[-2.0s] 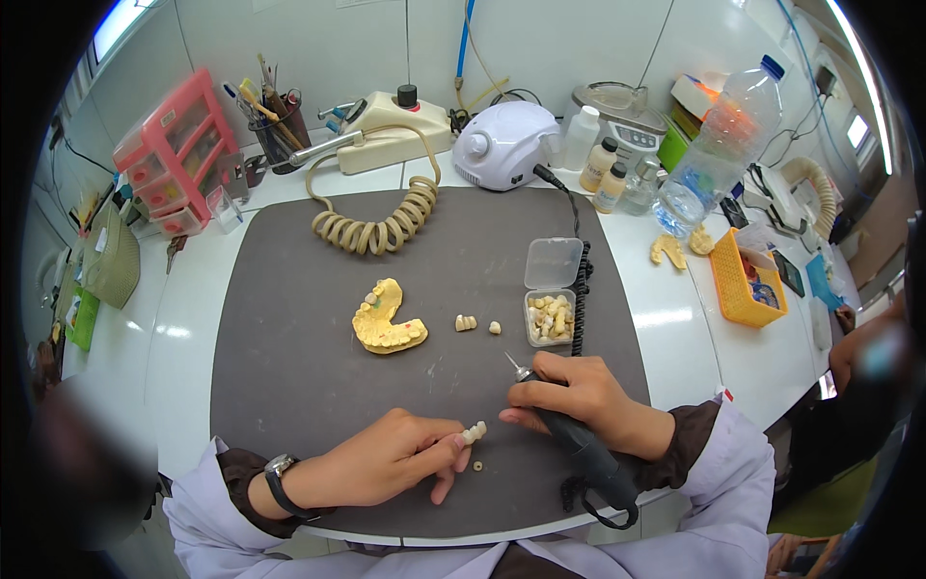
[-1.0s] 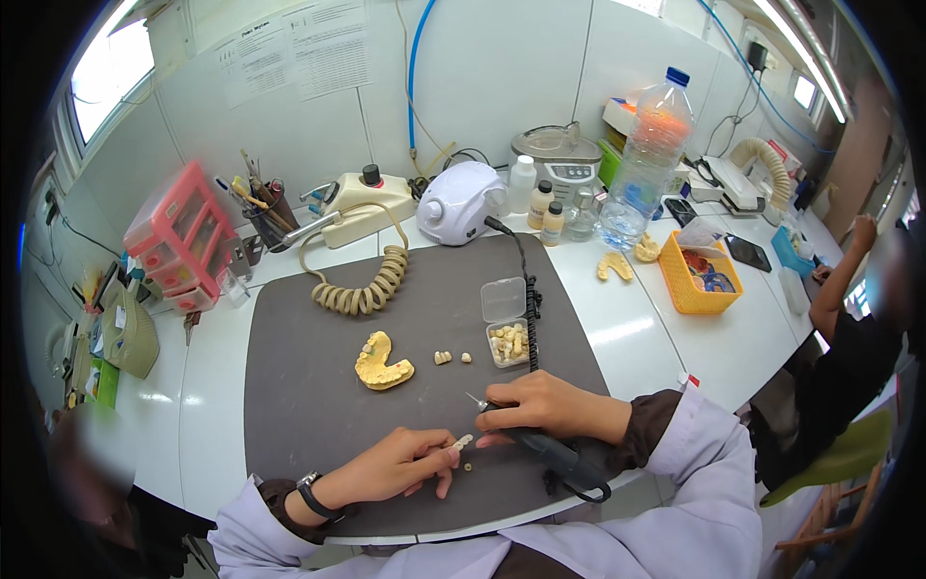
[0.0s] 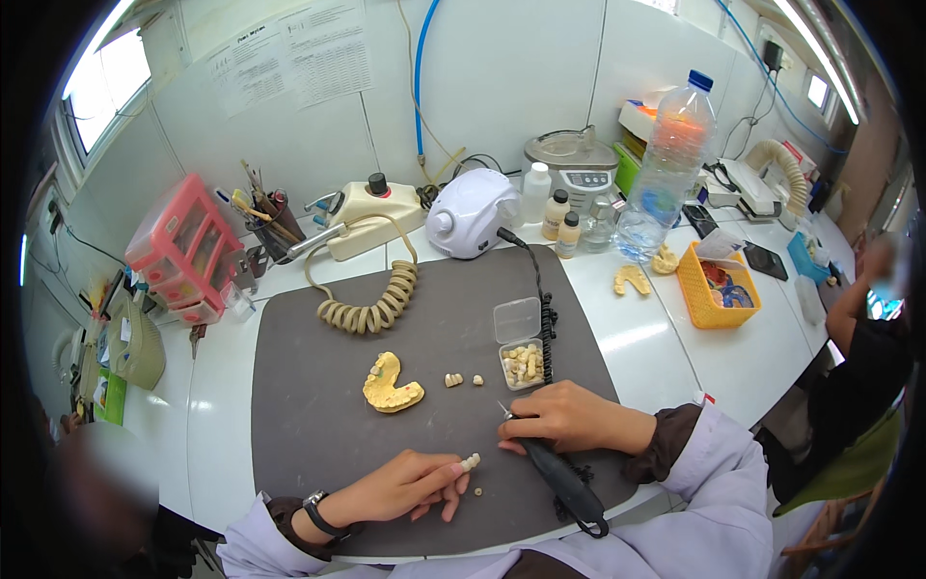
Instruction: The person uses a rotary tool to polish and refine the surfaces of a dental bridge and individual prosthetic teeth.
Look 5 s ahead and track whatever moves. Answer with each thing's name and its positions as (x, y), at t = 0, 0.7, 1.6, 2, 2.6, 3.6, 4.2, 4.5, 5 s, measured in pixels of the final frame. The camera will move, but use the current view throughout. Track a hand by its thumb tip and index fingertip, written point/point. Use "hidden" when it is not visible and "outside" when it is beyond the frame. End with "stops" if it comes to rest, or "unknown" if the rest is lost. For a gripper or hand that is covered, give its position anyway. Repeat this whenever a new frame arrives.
black rotary handpiece: (557, 472) (535, 470) (518, 467) (518, 467) (518, 467) (518, 467) (528, 469) (555, 463) (546, 438)
yellow-handled hand tool: (250, 210) (250, 210) (239, 202) (255, 267) (767, 320) hidden hidden hidden hidden
left hand: (459, 464)/(457, 496) (345, 392)/(322, 386) (234, 173)/(225, 178) (230, 285)/(205, 273) (340, 441)/(325, 414) (334, 421)/(326, 421) (339, 416)/(333, 426) (340, 418)/(338, 427) (460, 474)/(425, 457)
right hand: (508, 446)/(510, 435) (532, 416)/(507, 412) (562, 371)/(552, 364) (561, 393)/(570, 354) (753, 353)/(753, 337) (688, 360)/(687, 337) (541, 444)/(522, 450) (546, 426)/(540, 448) (503, 433)/(484, 414)

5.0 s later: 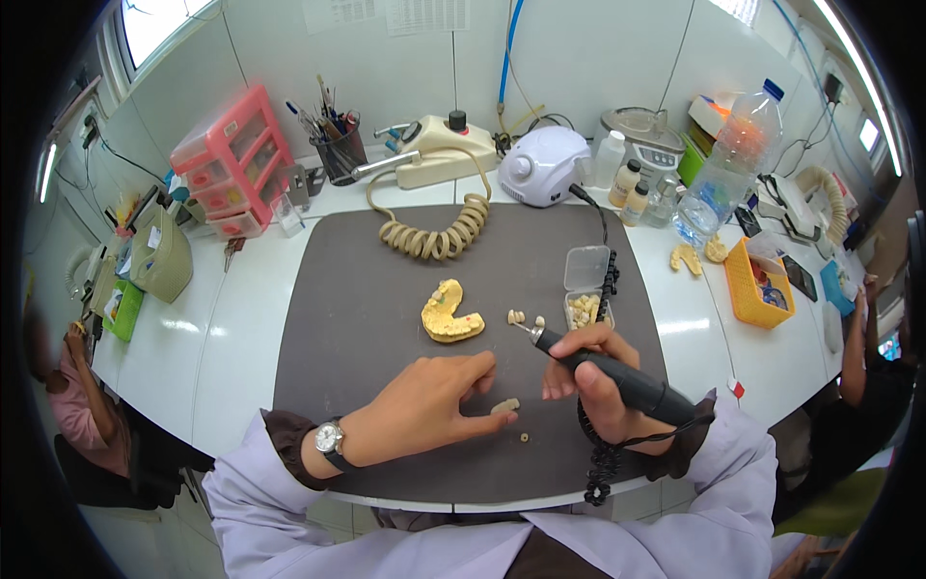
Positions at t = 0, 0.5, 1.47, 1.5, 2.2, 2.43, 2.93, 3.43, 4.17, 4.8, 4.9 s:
ivory dental bridge: (505, 407) (504, 409) (502, 392) (500, 388) (494, 384) (493, 392) stops
black rotary handpiece: (619, 379) (613, 395) (619, 396) (617, 396) (606, 411) (598, 423) (595, 420) (591, 420) stops
left hand: (510, 418)/(475, 396) (502, 426)/(468, 416) (499, 404)/(494, 389) (498, 402)/(492, 386) (492, 398)/(483, 386) (488, 405)/(481, 394) stops
right hand: (578, 370)/(558, 350) (555, 395)/(543, 366) (550, 390)/(550, 370) (549, 390)/(549, 370) (539, 415)/(537, 395) (533, 426)/(533, 407) stops

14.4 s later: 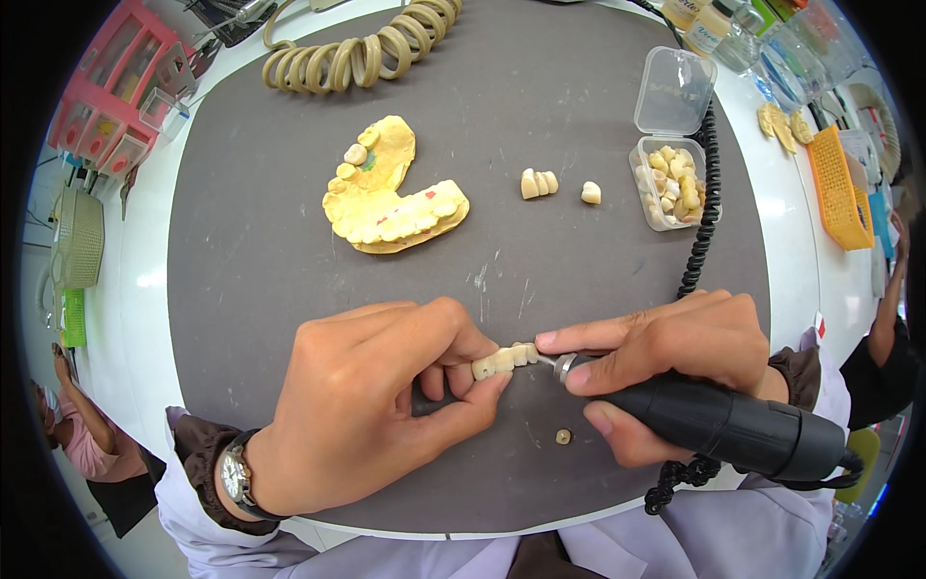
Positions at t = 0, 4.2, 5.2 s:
ivory dental bridge: (505, 360) hidden (517, 391)
right hand: (588, 409)/(595, 386) (587, 409)/(593, 385) (605, 434)/(633, 393)

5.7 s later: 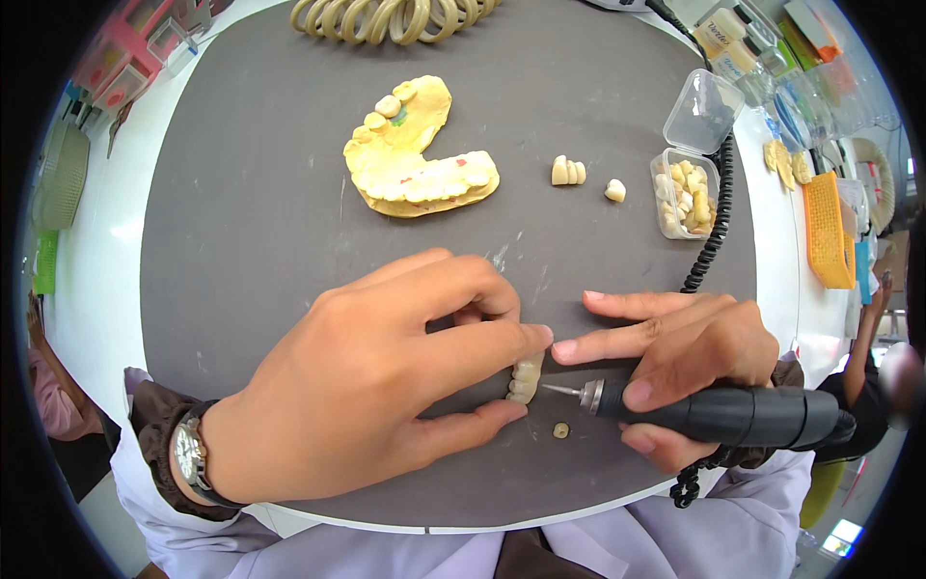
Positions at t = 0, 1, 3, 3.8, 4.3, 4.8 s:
black rotary handpiece: (715, 413) (676, 452) (681, 453) (679, 456) (679, 458) (686, 439)
right hand: (607, 432)/(641, 389) (589, 443)/(606, 430) (588, 449)/(601, 433) (588, 448)/(604, 432) (589, 444)/(604, 435) (594, 450)/(611, 420)

